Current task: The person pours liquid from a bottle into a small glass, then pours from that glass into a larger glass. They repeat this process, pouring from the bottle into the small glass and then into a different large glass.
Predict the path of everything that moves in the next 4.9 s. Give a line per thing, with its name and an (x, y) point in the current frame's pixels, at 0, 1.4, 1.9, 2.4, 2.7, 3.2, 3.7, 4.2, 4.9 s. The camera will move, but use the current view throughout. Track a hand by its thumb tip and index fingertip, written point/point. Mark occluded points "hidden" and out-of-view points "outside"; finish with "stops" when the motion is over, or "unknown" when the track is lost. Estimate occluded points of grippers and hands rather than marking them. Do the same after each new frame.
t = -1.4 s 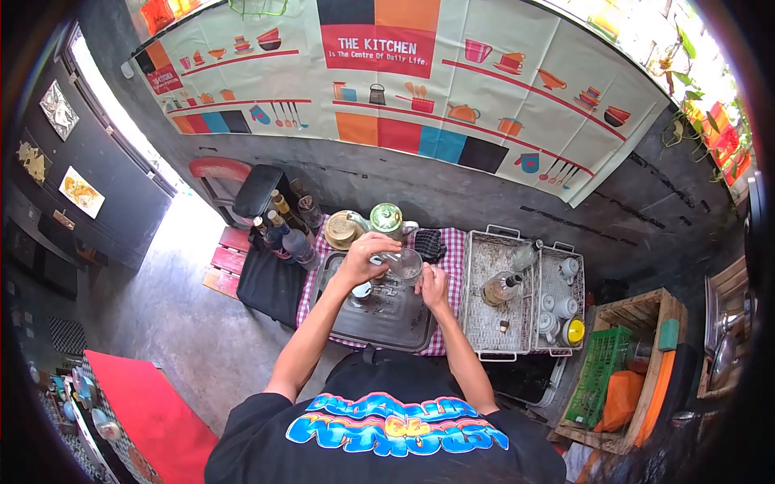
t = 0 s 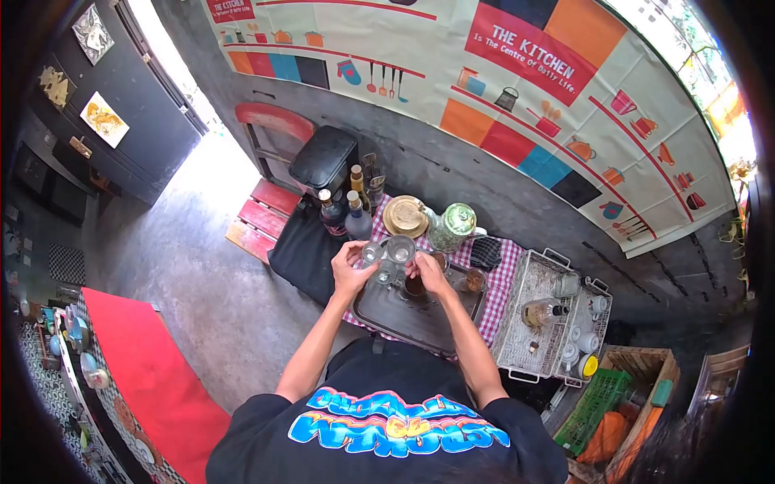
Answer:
small clear shot glass: (371, 254) hidden (365, 257) (379, 250) (399, 253) (467, 283) (523, 306) (530, 311) (530, 314)
right hand: (416, 253)/(407, 262) (396, 245)/(395, 253) (401, 243)/(404, 249) (403, 260)/(415, 248) (432, 276)/(444, 266) (508, 306)/(515, 300) (548, 325)/(554, 319) (540, 320)/(565, 303) (534, 314)/(558, 300)

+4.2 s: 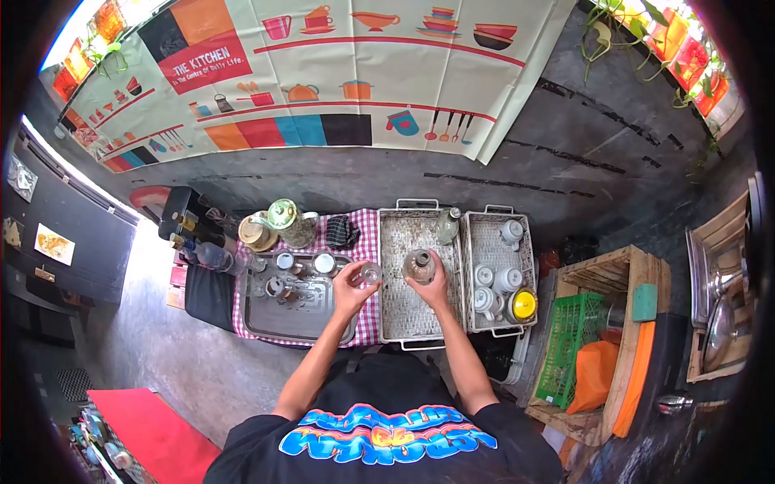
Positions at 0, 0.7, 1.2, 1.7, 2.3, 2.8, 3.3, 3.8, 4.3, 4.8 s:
small clear shot glass: (369, 275) (366, 278) (367, 270) (354, 263) (340, 266) stops
clear glass bottle with black neck: (420, 265) (416, 263) (414, 258) (409, 251) (401, 251) (407, 245) (407, 238) (407, 236) stops
left hand: (379, 283)/(369, 263) (377, 285)/(365, 265) (376, 280)/(366, 257) (361, 278)/(354, 249) (346, 280)/(341, 252) stops
right hand: (408, 278)/(432, 249) (401, 275)/(425, 249) (402, 275)/(424, 242) (402, 264)/(401, 231) (401, 266)/(381, 234) (400, 255)/(379, 231) (402, 247)/(377, 228) (402, 246)/(374, 228) (399, 241)/(374, 226) (393, 242)/(370, 229)

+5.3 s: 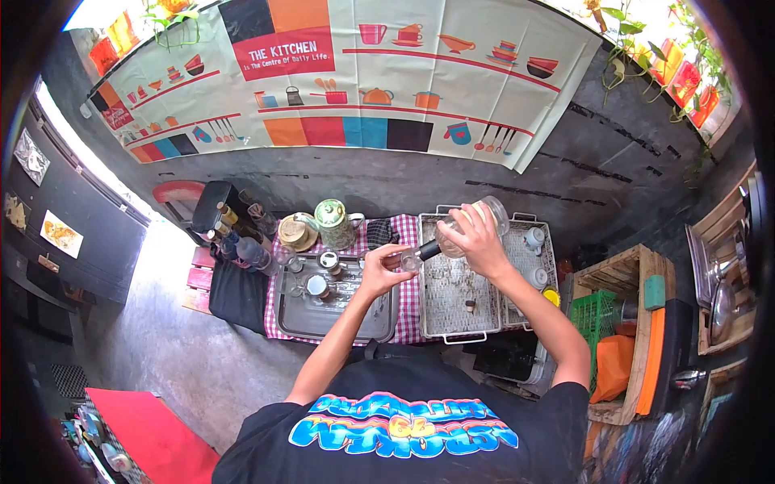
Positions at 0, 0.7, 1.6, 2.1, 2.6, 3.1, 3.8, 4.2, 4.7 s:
small clear shot glass: (409, 260) (421, 261) (439, 258) (434, 261) (424, 264) (391, 271) (279, 273) (260, 274) (252, 276)
clear glass bottle with black neck: (467, 229) (478, 229) (481, 249) (465, 262) (465, 269) stops
left hand: (415, 274)/(411, 248) (425, 274)/(421, 250) (445, 272)/(439, 249) (444, 270)/(431, 251) (436, 272)/(422, 255) (405, 277)/(390, 261) (290, 276)/(277, 264) (268, 278)/(257, 267) (259, 280)/(249, 269)
right hand: (462, 237)/(442, 224) (474, 238)/(455, 225) (477, 259)/(476, 231) (455, 271)/(476, 247) (452, 276)/(476, 254) (467, 289)/(486, 274) (308, 269)/(309, 264) (298, 264)/(303, 256) (301, 267)/(303, 264)

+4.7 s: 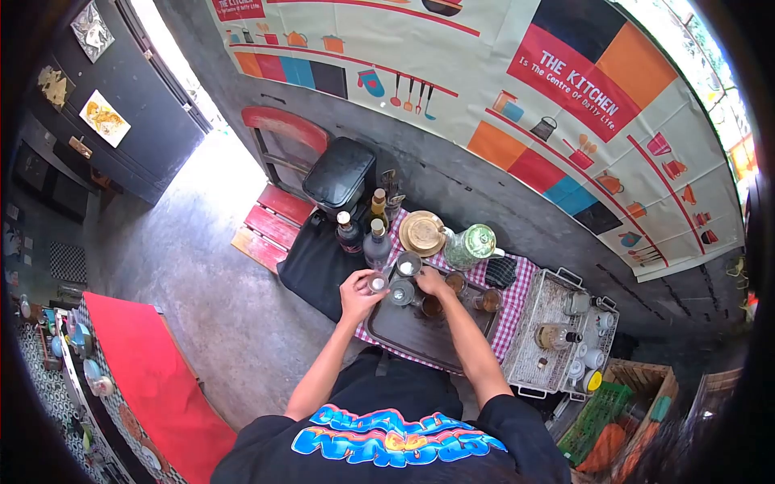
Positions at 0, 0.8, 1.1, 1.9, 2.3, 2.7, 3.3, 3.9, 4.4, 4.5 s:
small clear shot glass: (378, 283) (382, 278) (418, 277) (478, 290) (483, 295) (488, 298) (497, 301) (496, 305) (492, 309) (491, 310)
large clear glass mug: (408, 265) (419, 260) (446, 274) (487, 298) (491, 299) (492, 300) (496, 302) (493, 304) stops
left hand: (388, 292)/(375, 272) (391, 287)/(379, 265) (425, 289)/(414, 263) (476, 302)/(480, 278) (482, 305)/(491, 284) (485, 307)/(498, 288) (490, 310)/(508, 294) (487, 313)/(509, 299) (482, 317)/(505, 306) (482, 317)/(504, 308)
right hand: (415, 274)/(414, 270) (429, 269)/(429, 279) (464, 284)/(460, 293) (508, 308)/(504, 315) (512, 308)/(508, 314) (513, 310)/(508, 316) (515, 313)/(510, 318) (511, 314)/(506, 319) stops

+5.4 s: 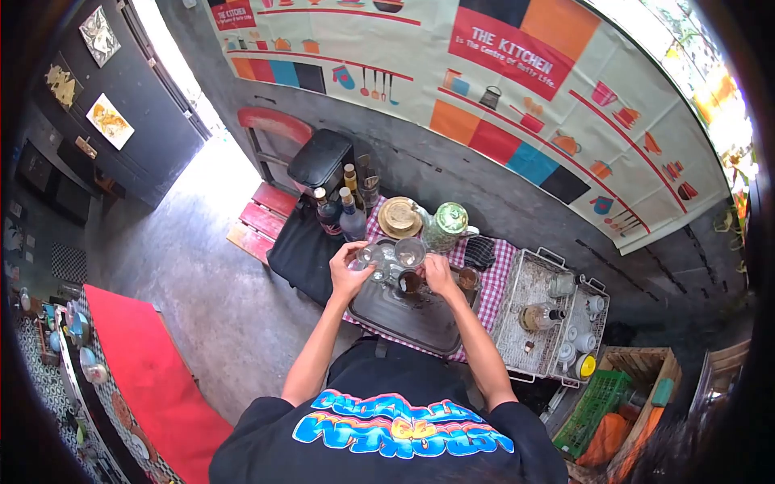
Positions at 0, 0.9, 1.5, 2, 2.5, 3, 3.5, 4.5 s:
small clear shot glass: (368, 254) (344, 254) (349, 259) (368, 256) (427, 270) (501, 291) (521, 303) (521, 302)
large clear glass mug: (409, 253) (385, 247) stops
left hand: (376, 263)/(365, 246) (351, 263)/(341, 246) (353, 267)/(346, 249) (372, 265)/(365, 246) (433, 281)/(428, 260) (505, 301)/(502, 280) (526, 313)/(523, 294) (529, 312)/(524, 291)
right hand: (425, 257)/(419, 267) (398, 244)/(395, 256) (401, 243)/(397, 245) (413, 258)/(417, 253) (482, 299)/(484, 295) (566, 309)/(578, 302) (545, 316)/(566, 304) (529, 319)/(556, 307)

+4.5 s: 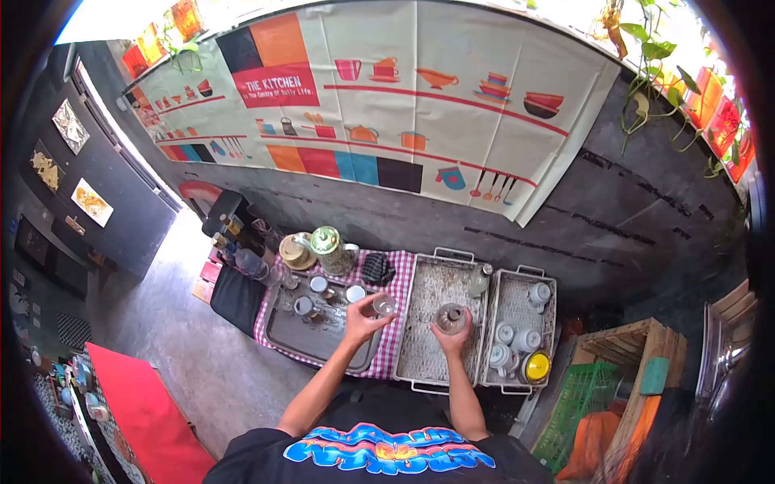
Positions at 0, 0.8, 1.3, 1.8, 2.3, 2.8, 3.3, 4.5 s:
small clear shot glass: (383, 306) (381, 309) (375, 296) (367, 284) stops
clear glass bottle with black neck: (452, 318) (454, 314) (450, 302) (437, 295) (438, 294) (442, 291) (443, 289) (446, 284)
left hand: (394, 316)/(387, 295) (391, 318)/(380, 299) (386, 308)/(378, 286) (374, 299)/(370, 274) stops
right hand: (432, 325)/(463, 307) (432, 321)/(464, 305) (428, 319)/(456, 289) (419, 316)/(437, 277) (414, 314)/(424, 274) (421, 305)/(420, 268) (427, 304)/(416, 267) (427, 293)/(411, 265)

